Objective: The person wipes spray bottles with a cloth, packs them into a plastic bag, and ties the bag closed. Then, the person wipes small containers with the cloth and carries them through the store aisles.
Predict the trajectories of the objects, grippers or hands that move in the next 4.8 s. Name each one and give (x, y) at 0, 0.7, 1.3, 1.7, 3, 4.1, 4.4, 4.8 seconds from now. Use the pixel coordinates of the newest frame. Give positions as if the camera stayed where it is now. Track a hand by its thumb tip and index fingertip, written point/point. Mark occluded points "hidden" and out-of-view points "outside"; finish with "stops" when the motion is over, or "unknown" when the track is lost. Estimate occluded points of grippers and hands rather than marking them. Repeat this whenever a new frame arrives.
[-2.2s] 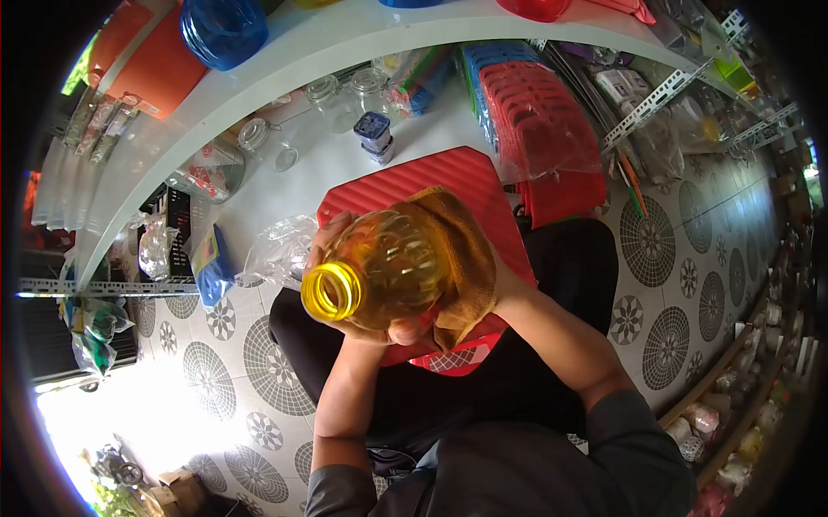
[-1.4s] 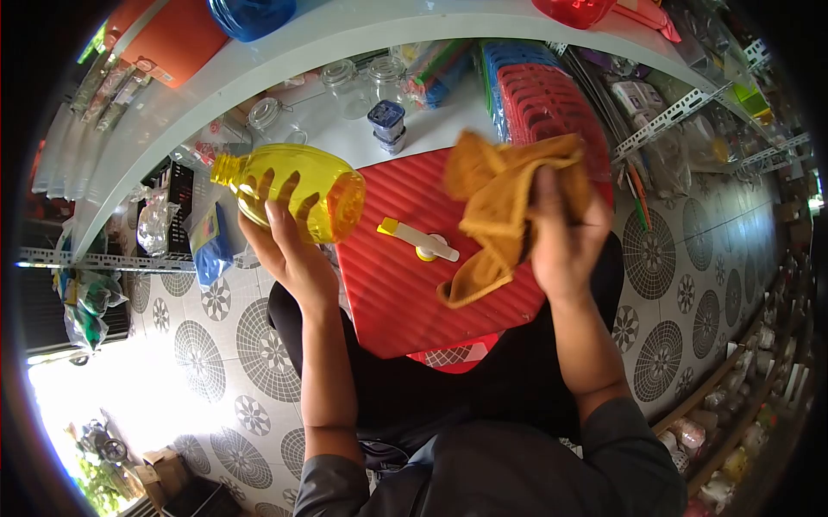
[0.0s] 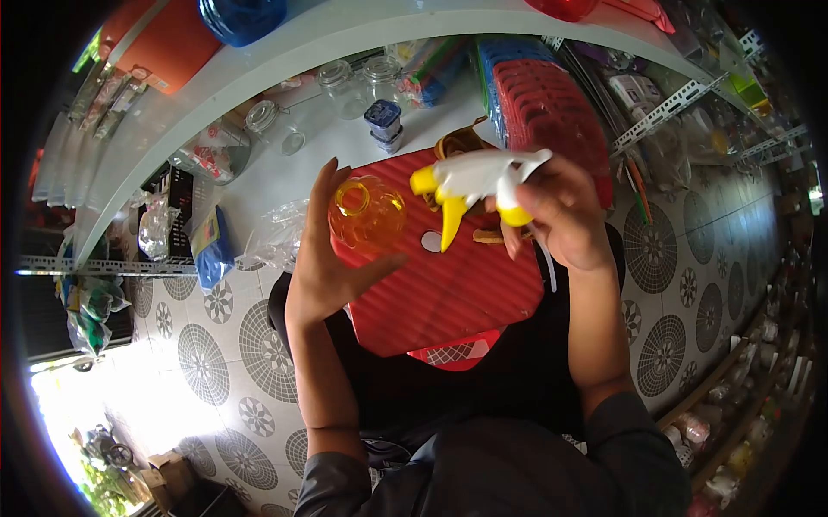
orange-brown cloth: (463, 146) (463, 146) (463, 146) (463, 146) (528, 165) (530, 154) stops
white and yellow spray head: (479, 181) (441, 279) (441, 284) (383, 277) (507, 513) (480, 496) (479, 497) (474, 493)
thin translucent dip tube: (549, 262) (516, 272) (493, 279) (493, 260) (477, 266) stops
left hand: (404, 258)/(340, 163) (441, 290)/(429, 258) (443, 295)/(428, 273) (382, 277)/(368, 259) outside outside outside outside
right hand: (523, 194)/(499, 174) (494, 296)/(481, 270) (491, 273)/(494, 260) (498, 253)/(503, 240) (521, 147)/(532, 126) (534, 141)/(544, 118) (540, 140)/(550, 117) (543, 141)/(551, 115)

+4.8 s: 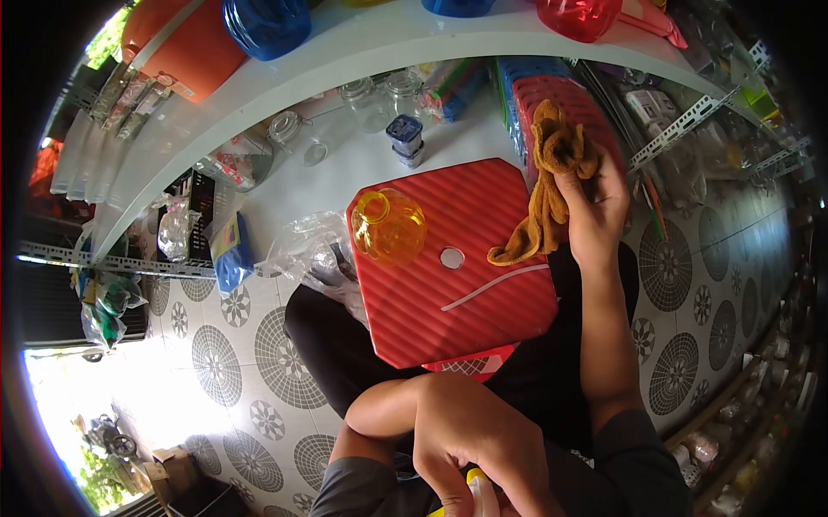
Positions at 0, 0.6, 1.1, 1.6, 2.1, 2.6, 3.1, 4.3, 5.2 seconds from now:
orange-brown cloth: (552, 178) (591, 178) (544, 180) (575, 185) (542, 177) (551, 193) (538, 253) (530, 241) (575, 199)
white and yellow spray head: (481, 495) (507, 206) (525, 221) (502, 195) (514, 218) (503, 205) (507, 214) (516, 277) (533, 260)
left hand: outside (508, 211)/(497, 179) (532, 235)/(519, 204) (503, 219)/(488, 194) (516, 229)/(499, 194) (510, 223)/(491, 185) (520, 256)/(520, 197) (531, 278)/(539, 250) (545, 271)/(547, 239)
right hand: (560, 163)/(568, 137) (587, 212)/(601, 144) (561, 173)/(550, 191) (593, 177)/(598, 140) (559, 173)/(544, 171) (552, 185)/(546, 172) (512, 240)/(510, 170) (538, 193)/(524, 172) (594, 151)/(567, 175)

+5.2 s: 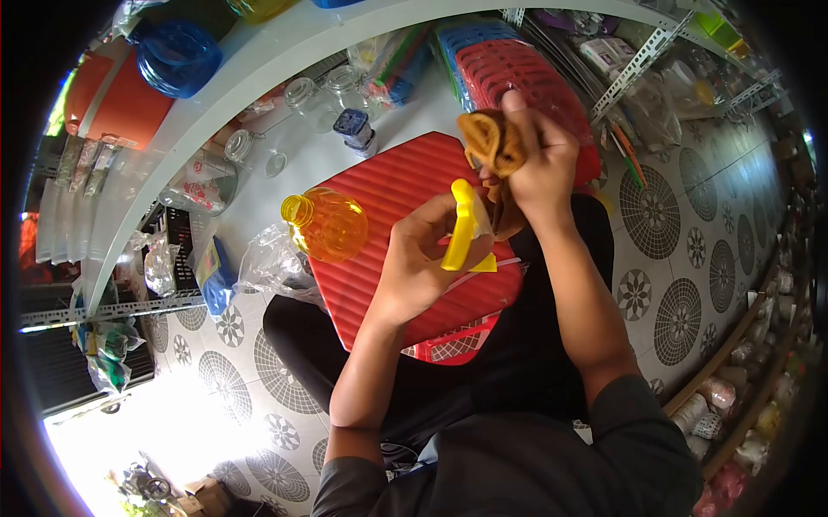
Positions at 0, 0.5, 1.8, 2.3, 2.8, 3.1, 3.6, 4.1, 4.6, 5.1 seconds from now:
orange-brown cloth: (494, 155) (502, 165) (401, 207) (489, 185) (399, 188) (438, 199) (436, 201) (435, 245) (487, 265) (419, 263)
white and yellow spray head: (470, 230) (413, 310) hidden (412, 218) (375, 172) (384, 178) (422, 211) (427, 237) (412, 230) (437, 208)
left hand: (484, 239)/(482, 205) (400, 332)/(509, 284) (394, 218)/(419, 188) (364, 193)/(426, 201) (358, 188)/(400, 150) (351, 185)/(386, 149) (391, 197)/(416, 153) (411, 190)/(433, 185) (387, 182)/(431, 185) (401, 178)/(441, 188)
right hand: (511, 100)/(492, 132) (535, 93)/(505, 121) (400, 228)/(399, 191) (482, 112)/(480, 113) (411, 218)/(398, 185) (457, 214)/(443, 194) (443, 182)/(431, 152) (422, 223)/(406, 207) (474, 310)/(454, 302) (424, 273)/(408, 262)

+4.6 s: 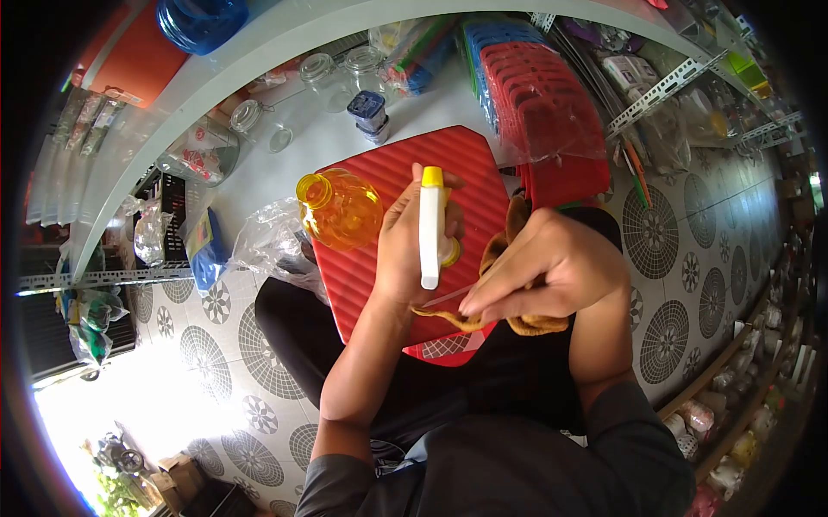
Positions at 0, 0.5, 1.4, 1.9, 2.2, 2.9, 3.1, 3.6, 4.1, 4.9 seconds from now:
orange-brown cloth: (515, 274) (446, 264) (531, 207) (529, 209) (491, 196) (509, 219) (521, 212) (547, 199) (476, 171) (504, 179)
white and yellow spray head: (433, 226) (463, 206) (469, 189) (486, 201) (469, 184) (479, 189) (491, 190) (475, 180) (432, 156) (427, 158)
left hand: (414, 172)/(459, 181) (431, 170)/(467, 186) (438, 184)/(485, 181) (478, 207)/(478, 197) (460, 202)/(471, 185) (468, 206)/(474, 184) (485, 206)/(489, 188) (460, 193)/(468, 178) (441, 189)/(432, 173) (417, 184)/(424, 165)
right hand: (496, 318)/(478, 308) (450, 275)/(435, 261) (544, 159)/(530, 130) (540, 137)/(539, 154) (496, 167)/(514, 156) (503, 149)/(510, 164) (523, 128)/(535, 174) (573, 105)/(563, 145) (454, 165)/(465, 162) (492, 149)/(488, 152)

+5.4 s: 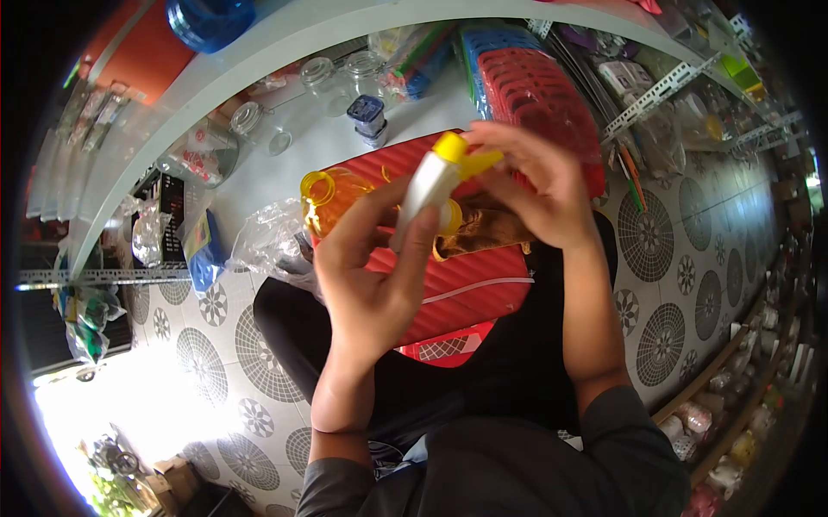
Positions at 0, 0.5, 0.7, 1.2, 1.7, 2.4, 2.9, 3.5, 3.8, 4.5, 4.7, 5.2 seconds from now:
yellow transparent bottle: (335, 200) (335, 200) (335, 200) (335, 200) (335, 200) (335, 200) (335, 200) (335, 200) (335, 200) (405, 230) (412, 237) (421, 253)
white and yellow spray head: (433, 187) (371, 261) (295, 264) (286, 227) (329, 233) (342, 236) (366, 244) (413, 247) (544, 135) (656, 136) (619, 153) (480, 143)
thin translucent dip tube: (476, 286) (419, 308) (426, 296) (418, 226) (435, 242) (494, 246) (493, 249) (475, 237) (464, 231) (534, 204) (509, 206) (438, 235)
left hand: (425, 212)/(410, 185) (334, 242)/(336, 229) (246, 242)/(261, 233) (294, 257)/(301, 193) (349, 271)/(339, 210) (373, 268)/(344, 207) (398, 268)/(367, 213) (414, 289)/(387, 241) (343, 243)/(268, 173) (402, 260)/(395, 183) (414, 268)/(403, 184) (437, 300)/(416, 205)
right hand: (483, 181)/(477, 134) (455, 306)/(460, 292) (450, 300)/(456, 288) (438, 229)/(427, 208) (443, 244)/(450, 228) (462, 257)/(456, 241) (459, 272)/(456, 253) (421, 306)/(417, 255) (541, 183)/(475, 130) (673, 192)/(620, 104) (621, 214)/(560, 109) (469, 202)/(427, 154)

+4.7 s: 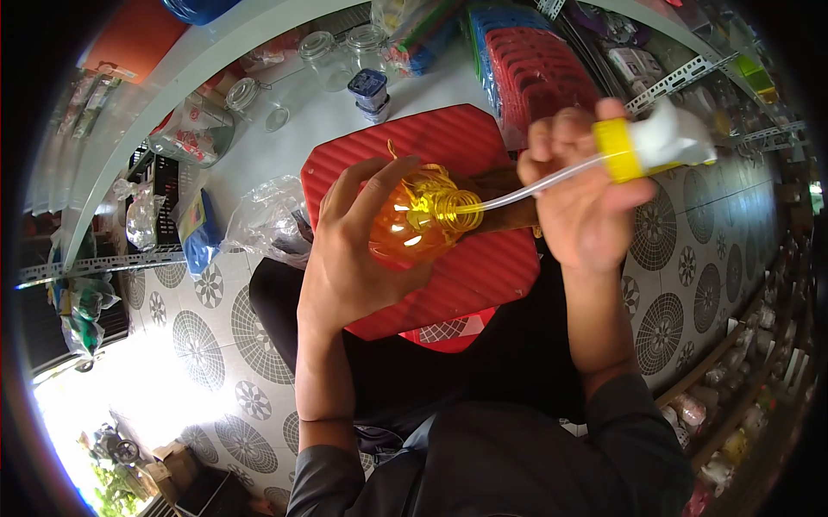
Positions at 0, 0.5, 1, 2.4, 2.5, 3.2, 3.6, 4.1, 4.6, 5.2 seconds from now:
yellow transparent bottle: (420, 217) (431, 236) (434, 220) (380, 198) (378, 212) (377, 227) (380, 211) (376, 216) (440, 262) (389, 218)
white and yellow spray head: (653, 142) (503, 118) (516, 129) (281, 145) (280, 130) (275, 147) (276, 146) (291, 96) (470, 123) (370, 84)
thin translucent dip tube: (533, 189) (454, 216) (432, 216) (378, 191) (367, 203) (367, 220) (365, 186) (364, 209) (437, 241) (371, 190)
left hand: (421, 250)/(413, 160) (447, 286)/(426, 183) (462, 266)/(420, 170) (278, 173)/(303, 146) (278, 172)/(300, 147) (267, 181)/(305, 153) (280, 167)/(309, 154) (292, 169)/(337, 142) (424, 298)/(453, 205) (382, 223)/(383, 157)
right hand: (653, 207)/(591, 89) (491, 182)/(441, 127) (460, 160)/(452, 129) (408, 227)/(399, 162) (392, 257)/(397, 165) (393, 287)/(381, 183) (414, 236)/(386, 174) (373, 285)/(391, 165) (466, 150)/(405, 147) (448, 167)/(450, 134)

